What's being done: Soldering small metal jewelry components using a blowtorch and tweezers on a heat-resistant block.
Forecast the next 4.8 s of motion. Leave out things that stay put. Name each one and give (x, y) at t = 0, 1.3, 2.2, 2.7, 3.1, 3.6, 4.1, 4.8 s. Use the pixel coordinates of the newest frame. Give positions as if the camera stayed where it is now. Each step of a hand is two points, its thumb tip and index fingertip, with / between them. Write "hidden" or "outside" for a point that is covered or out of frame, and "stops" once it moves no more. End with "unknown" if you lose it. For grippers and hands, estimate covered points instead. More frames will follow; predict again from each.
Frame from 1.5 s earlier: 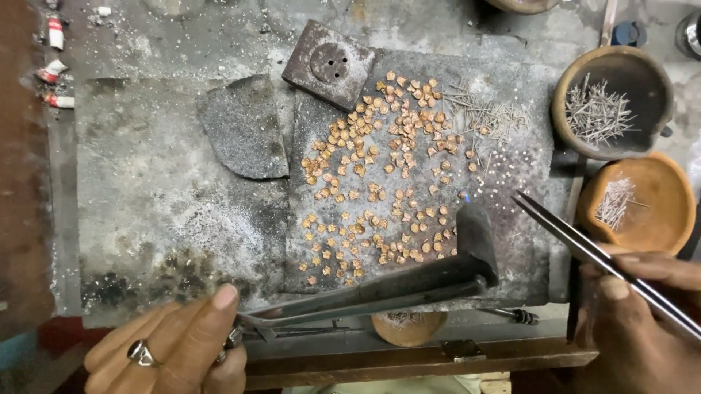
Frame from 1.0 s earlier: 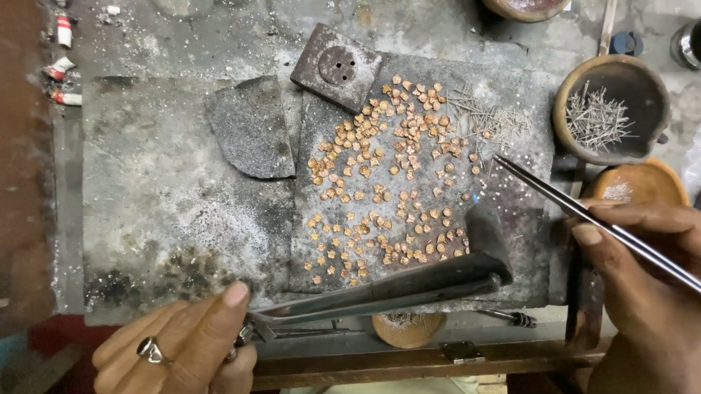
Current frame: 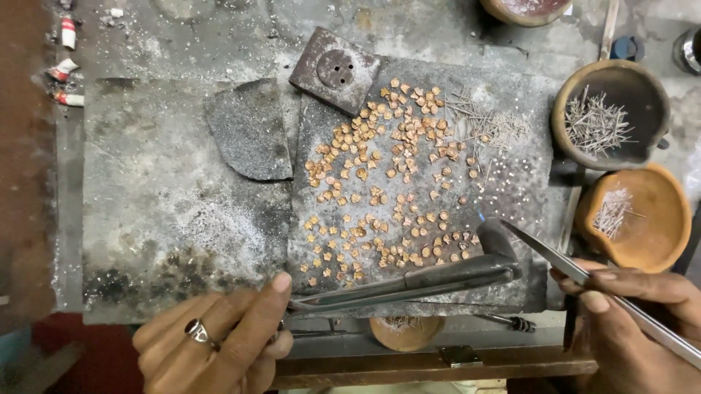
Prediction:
metal blowtorch: (396, 286) (396, 280) (397, 283) (396, 286) (367, 293) (390, 322) (394, 318) (397, 314)
long steel tweezers: (602, 292) (589, 307) (588, 307) (589, 308) (581, 334) (575, 333) stops
left hand: (279, 315)/(282, 280) (288, 305)/(293, 272) (280, 304)/(294, 276) (286, 303)/(294, 276) (224, 330)/(229, 283) (269, 331)/(283, 303) (276, 332)/(286, 301) (283, 329)/(290, 297)
right hand: (591, 290)/(606, 284) (554, 291)/(571, 288) (553, 292)/(570, 287) (553, 293)/(569, 286) (568, 332)/(581, 329) (555, 330)/(568, 323) (551, 332)/(567, 323) (548, 328)/(568, 323)

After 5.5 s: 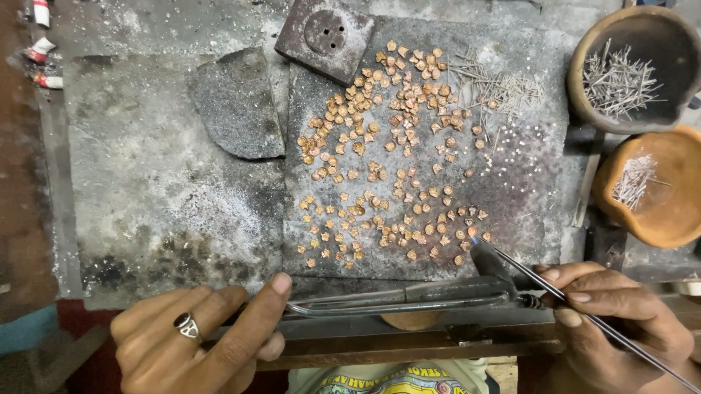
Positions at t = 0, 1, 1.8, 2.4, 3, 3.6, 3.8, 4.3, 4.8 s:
metal blowtorch: (396, 297) (341, 260) (360, 268) (377, 265) (379, 251) (395, 257) (401, 256) stops
long steel tweezers: (584, 313) (632, 279) (616, 207) (629, 237) (612, 265) (603, 260) stops
left hand: (275, 315)/(281, 283) (167, 311)/(170, 257) (205, 306)/(201, 263) (246, 313)/(238, 270) (270, 293)/(269, 254) (281, 294)/(281, 253) (293, 294)/(293, 254) stops
right hand: (562, 309)/(581, 303) (607, 282)/(638, 272) (577, 200)/(612, 189) (612, 245)/(619, 226) (582, 259)/(602, 251) (572, 250)/(594, 250) stops

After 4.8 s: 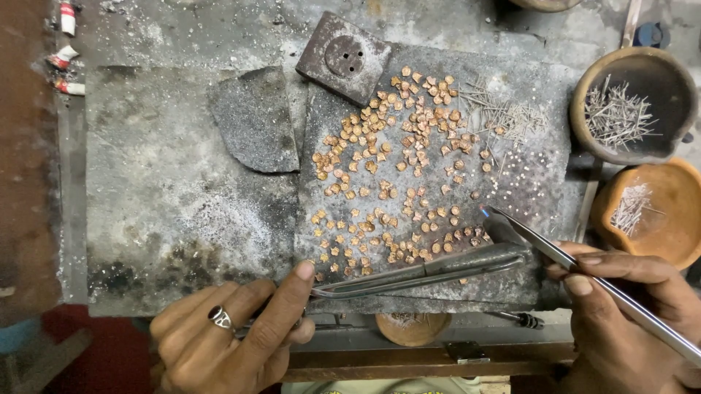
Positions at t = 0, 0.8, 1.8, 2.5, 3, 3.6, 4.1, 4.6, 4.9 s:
metal blowtorch: (414, 274) (406, 276) (389, 322) (397, 311) (397, 311) (398, 312) (350, 273) (325, 260) (333, 263)
long steel tweezers: (598, 283) (605, 292) (580, 330) (575, 327) (575, 327) (575, 328) (579, 332) (660, 260) (667, 246)
left hand: (306, 310)/(309, 267) (287, 312)/(294, 272) (269, 329)/(278, 300) (283, 328)/(288, 294) (283, 329)/(287, 296) (283, 321)/(288, 297) (196, 318)/(195, 281) (214, 350)/(195, 277) (222, 330)/(201, 269)
right hand: (573, 274)/(592, 270) (582, 285)/(600, 284) (564, 331)/(575, 320) (563, 328)/(573, 322) (559, 322)/(573, 317) (555, 325)/(571, 316) (550, 329)/(568, 317) (617, 245)/(644, 244) (608, 210)/(643, 202)

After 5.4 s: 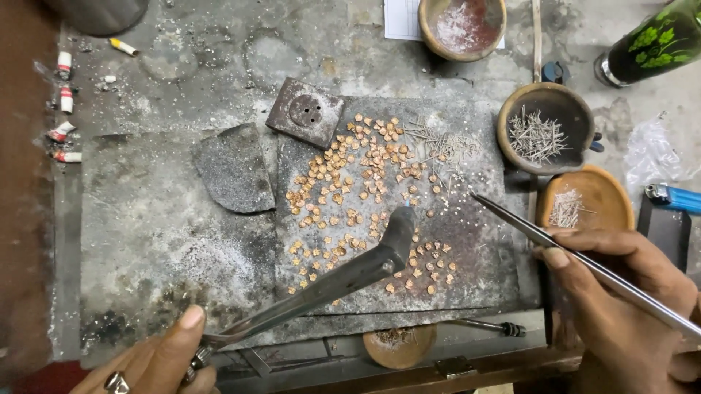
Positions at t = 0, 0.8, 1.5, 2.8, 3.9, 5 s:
metal blowtorch: (320, 292) (335, 304) (340, 308) (376, 277) stops
long steel tweezers: (588, 264) (589, 303) (591, 297) (556, 283) (550, 279) (550, 281)
left hand: (215, 371)/(196, 308) (231, 373)/(218, 301) (229, 368)/(219, 306) (278, 315)/(281, 286) (294, 320)/(291, 284) (296, 325)/(294, 285)
right hand: (549, 249)/(566, 243) (575, 308)/(591, 294) (578, 302)/(589, 289) (520, 267)/(539, 258) stops

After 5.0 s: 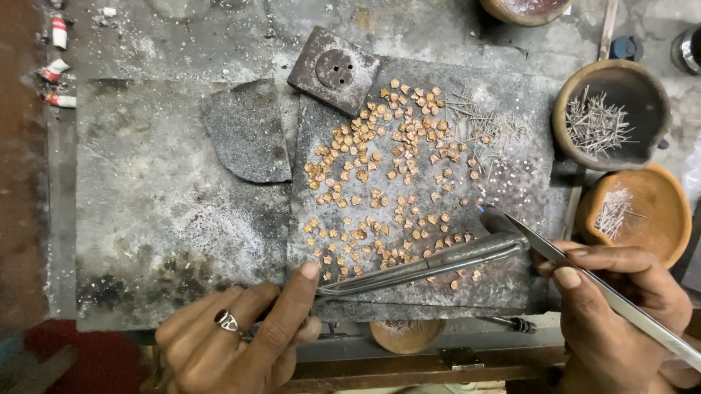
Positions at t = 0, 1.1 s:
metal blowtorch: (416, 268) (380, 339)
long steel tweezers: (596, 287) (582, 337)
left hand: (315, 313)/(315, 268) (238, 333)/(263, 315)
right hand: (561, 268)/(581, 262) (556, 338)/(573, 328)

